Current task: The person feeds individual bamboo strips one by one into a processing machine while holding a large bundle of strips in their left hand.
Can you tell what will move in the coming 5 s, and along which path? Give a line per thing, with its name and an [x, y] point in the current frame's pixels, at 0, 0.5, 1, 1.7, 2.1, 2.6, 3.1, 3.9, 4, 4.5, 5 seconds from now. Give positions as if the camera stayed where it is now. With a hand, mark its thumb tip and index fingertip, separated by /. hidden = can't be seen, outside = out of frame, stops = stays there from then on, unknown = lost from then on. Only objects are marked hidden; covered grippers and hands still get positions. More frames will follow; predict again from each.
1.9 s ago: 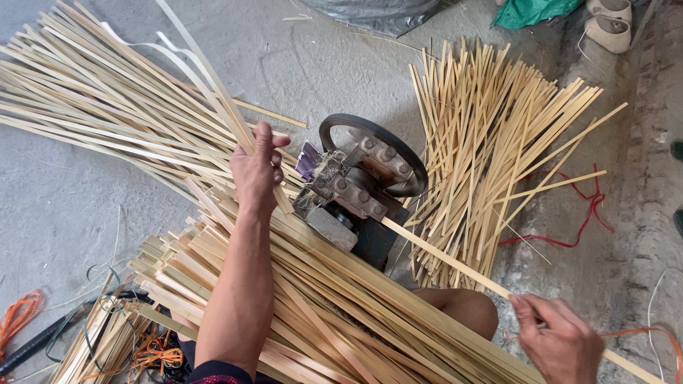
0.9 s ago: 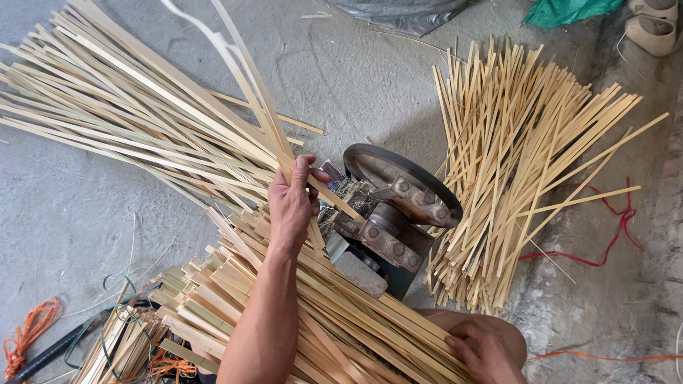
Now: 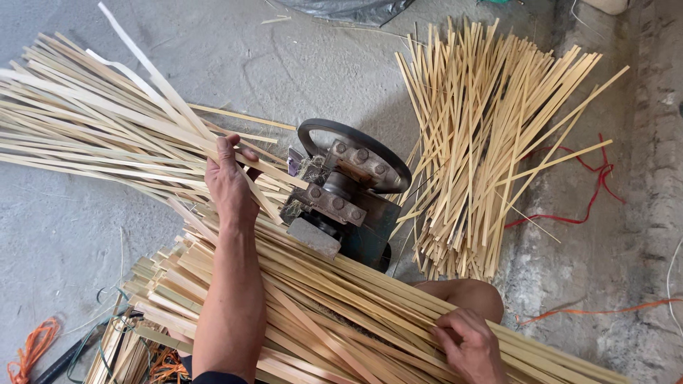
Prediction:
bundle of thin bamboo strips: [192, 119] [178, 119] [196, 119] [203, 116] [169, 121] [190, 122] [205, 117] [203, 119] [203, 117] [175, 124] [204, 122]
bamboo strip: hidden [515, 317] [457, 262] [206, 127] [144, 117] hidden hidden hidden hidden hidden hidden
bamboo strip: hidden hidden hidden hidden [516, 326] [499, 284] [313, 188] [153, 113] [149, 108] hidden hidden
bamboo strip: hidden hidden hidden hidden hidden hidden hidden [419, 304] [432, 316] [515, 295] [426, 248]
left hand: [219, 141]/[237, 138] [209, 137]/[227, 137] [247, 141]/[254, 155] [246, 143]/[261, 146] [216, 142]/[233, 143] [243, 141]/[243, 145] [247, 141]/[256, 149] [241, 139]/[251, 142] [238, 139]/[250, 142] [207, 142]/[226, 143] [241, 139]/[251, 150]
right hand: [437, 329]/[442, 324] [584, 355]/[588, 358] [525, 297]/[535, 298] [416, 317]/[420, 307] [534, 327]/[536, 322] [488, 276]/[495, 281] [486, 267]/[500, 284] [461, 323]/[462, 315] [469, 331]/[469, 325] [567, 316]/[571, 318] [524, 292]/[538, 300]

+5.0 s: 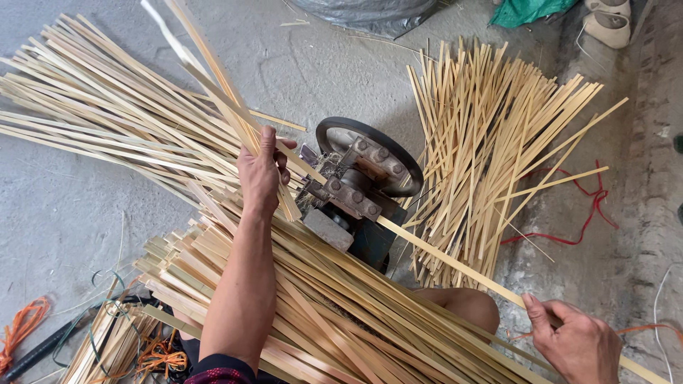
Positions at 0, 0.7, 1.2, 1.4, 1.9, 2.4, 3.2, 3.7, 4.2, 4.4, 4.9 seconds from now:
bundle of thin bamboo strips: [233, 107] [230, 103] [189, 96] [196, 101] [223, 99] [229, 105] [178, 113] [218, 102] [231, 103] [233, 100] [193, 101]
bamboo strip: [432, 252] [189, 89] [183, 104] hidden hidden hidden hidden hidden hidden hidden hidden
bamboo strip: hidden hidden [536, 314] [515, 307] [365, 209] [197, 92] hidden hidden hidden hidden hidden
bamboo strip: hidden hidden hidden hidden hidden hidden [529, 301] [462, 267] [290, 155] [239, 121] [186, 105]
left hand: [267, 127]/[274, 139] [263, 130]/[271, 134] [226, 126]/[245, 128] [242, 124]/[250, 129] [267, 129]/[273, 134] [269, 130]/[279, 136] [215, 125]/[228, 129] [268, 129]/[263, 127] [273, 128]/[276, 128] [273, 127]/[277, 128] [229, 122]/[245, 124]
right hand: [526, 300]/[538, 310] [423, 315]/[425, 309] [548, 324]/[559, 325] [501, 307]/[517, 301] [498, 283]/[519, 300] [428, 305]/[428, 299] [591, 334]/[606, 338] [516, 297]/[529, 299] [463, 280]/[475, 276] [414, 296]/[418, 288] [528, 333]/[532, 326]

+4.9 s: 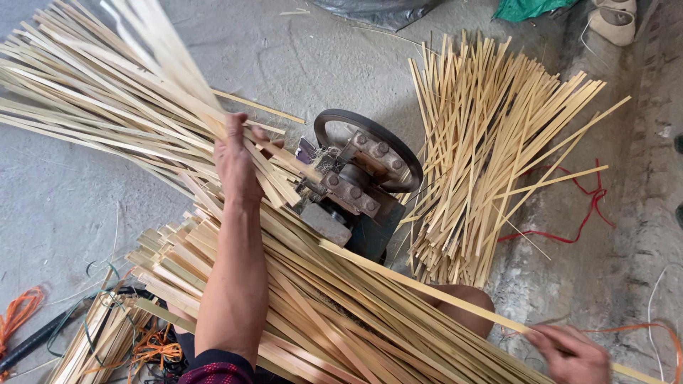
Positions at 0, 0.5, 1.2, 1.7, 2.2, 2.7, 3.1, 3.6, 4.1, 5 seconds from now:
bundle of thin bamboo strips: [194, 94] [210, 102] [233, 98] [217, 99] [191, 109] [221, 104] [227, 99] [225, 98] [183, 106] [213, 99]
bamboo strip: [496, 319] [511, 295] [288, 154] [180, 97] hidden hidden hidden hidden hidden hidden
bamboo strip: hidden hidden hidden hidden [514, 314] [476, 273] [310, 169] [201, 93] hidden hidden
bamboo strip: hidden hidden hidden hidden hidden hidden hidden hidden [461, 267] [286, 152]
left hand: [231, 117]/[247, 118] [261, 121]/[263, 127] [271, 127]/[284, 137] [254, 123]/[268, 130] [231, 121]/[241, 134] [270, 128]/[272, 135] [271, 132]/[279, 139] [269, 128]/[277, 137] [223, 121]/[237, 129] [259, 129]/[262, 129]
right hand: [527, 332]/[531, 325] [541, 317]/[552, 315] [479, 301]/[494, 304] [460, 328]/[464, 324] [581, 346]/[587, 344] [541, 311]/[552, 314] [500, 289]/[513, 298] [432, 311]/[433, 304] [565, 329]/[573, 331] [461, 288]/[475, 287]

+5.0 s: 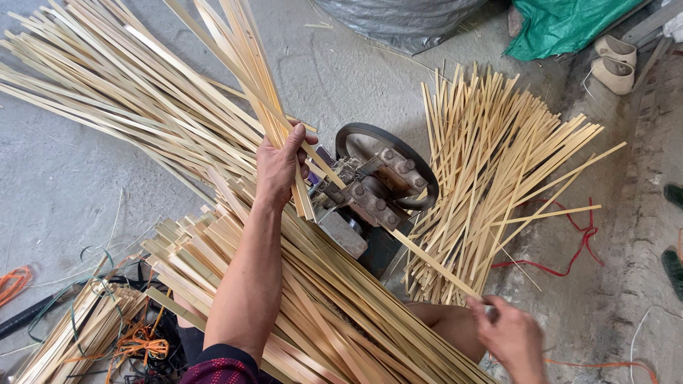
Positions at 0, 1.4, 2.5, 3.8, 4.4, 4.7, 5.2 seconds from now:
bundle of thin bamboo strips: [261, 91] [238, 95] [278, 86] [264, 89] [277, 83] [278, 81] [245, 84]
bamboo strip: hidden [517, 329] [295, 123] hidden hidden hidden hidden
bamboo strip: hidden hidden hidden [527, 329] [337, 181] [289, 121] hidden
bamboo strip: hidden hidden hidden [454, 358] [454, 358] [454, 358] [522, 330]
left hand: [300, 125]/[301, 125] [276, 111]/[273, 118] [317, 130]/[311, 122] [306, 120]/[293, 111] [315, 130]/[308, 119] [314, 130]/[310, 120] [282, 112]/[284, 113]
right hand: [467, 302]/[479, 304] [583, 369]/[586, 372] [437, 306]/[443, 297] [523, 331]/[532, 326] [515, 311]/[531, 332] [466, 364]/[473, 336] [520, 339]/[522, 325]

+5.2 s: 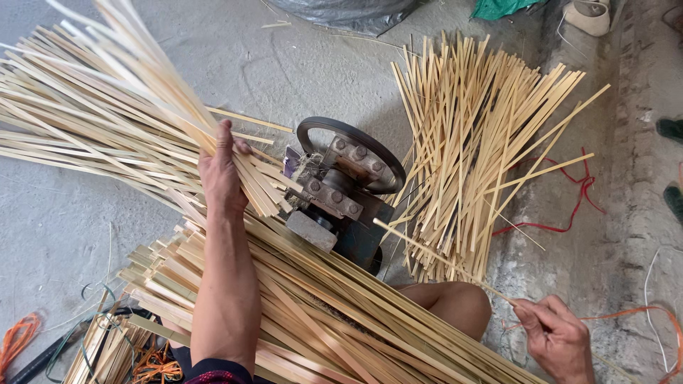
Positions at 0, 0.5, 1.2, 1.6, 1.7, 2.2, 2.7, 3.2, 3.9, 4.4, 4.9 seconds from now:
bundle of thin bamboo strips: [181, 107] [193, 113] [203, 103] [207, 103] [207, 104] [173, 116] [206, 106] [219, 103] [190, 109] [179, 113] [195, 107]
bamboo strip: [507, 300] [466, 265] [249, 144] [177, 101] [160, 89] hidden hidden hidden hidden hidden hidden
bamboo strip: hidden hidden hidden hidden hidden [520, 296] [448, 257] [271, 156] [170, 111] hidden hidden
left hand: [225, 127]/[231, 128] [249, 136]/[236, 129] [256, 134]/[250, 126] [256, 132]/[249, 125] [255, 132]/[249, 125] [211, 123]/[215, 128] [254, 135]/[247, 132] [260, 133]/[256, 125] [228, 126]/[232, 125] [224, 126]/[226, 123] [242, 132]/[235, 124]
right hand: [513, 308]/[514, 294] [452, 264]/[465, 262] [444, 283]/[456, 276] [409, 301]/[409, 299] [428, 307]/[430, 304] [581, 330]/[587, 328] [523, 289]/[540, 300] [450, 286]/[458, 273] [417, 303]/[422, 286] [426, 312]/[430, 305] [570, 342]/[572, 338]

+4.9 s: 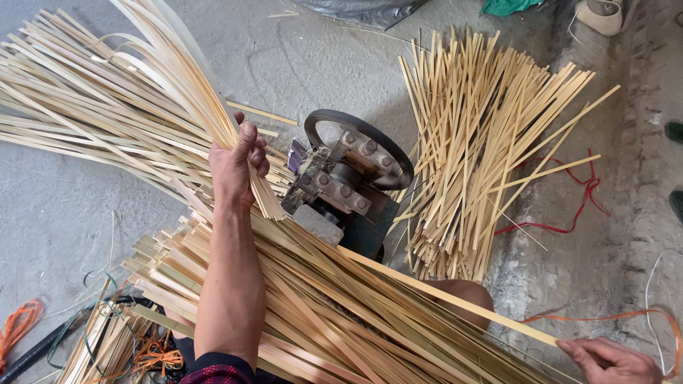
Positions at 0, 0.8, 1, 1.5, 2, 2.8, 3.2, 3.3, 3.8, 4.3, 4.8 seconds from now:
bundle of thin bamboo strips: [203, 98] [215, 104] [218, 101] [222, 99] [191, 106] [218, 100] [220, 96] [221, 95] [213, 94] [165, 111] [184, 103]
bamboo strip: [507, 322] [473, 269] [375, 217] [197, 90] hidden hidden hidden hidden hidden hidden hidden
bamboo strip: hidden hidden hidden hidden [511, 319] [465, 266] [303, 172] [287, 158] [162, 93] hidden hidden
left hand: [250, 125]/[242, 116] [268, 133]/[260, 126] [267, 131]/[264, 127] [270, 129]/[268, 125] [235, 121]/[242, 130] [271, 134]/[261, 124] [268, 133]/[264, 125] [267, 132]/[265, 124] [262, 129]/[259, 124] [210, 117]/[220, 126] [232, 122]/[231, 120]
right hand: [570, 346]/[572, 342] [541, 292]/[553, 302] [525, 291]/[538, 299] [402, 292]/[400, 288] [541, 328]/[545, 325] [488, 282]/[504, 286] [491, 281]/[504, 291] [476, 284]/[490, 290] [416, 304]/[422, 292] [446, 332]/[456, 329] [569, 345]/[572, 342]

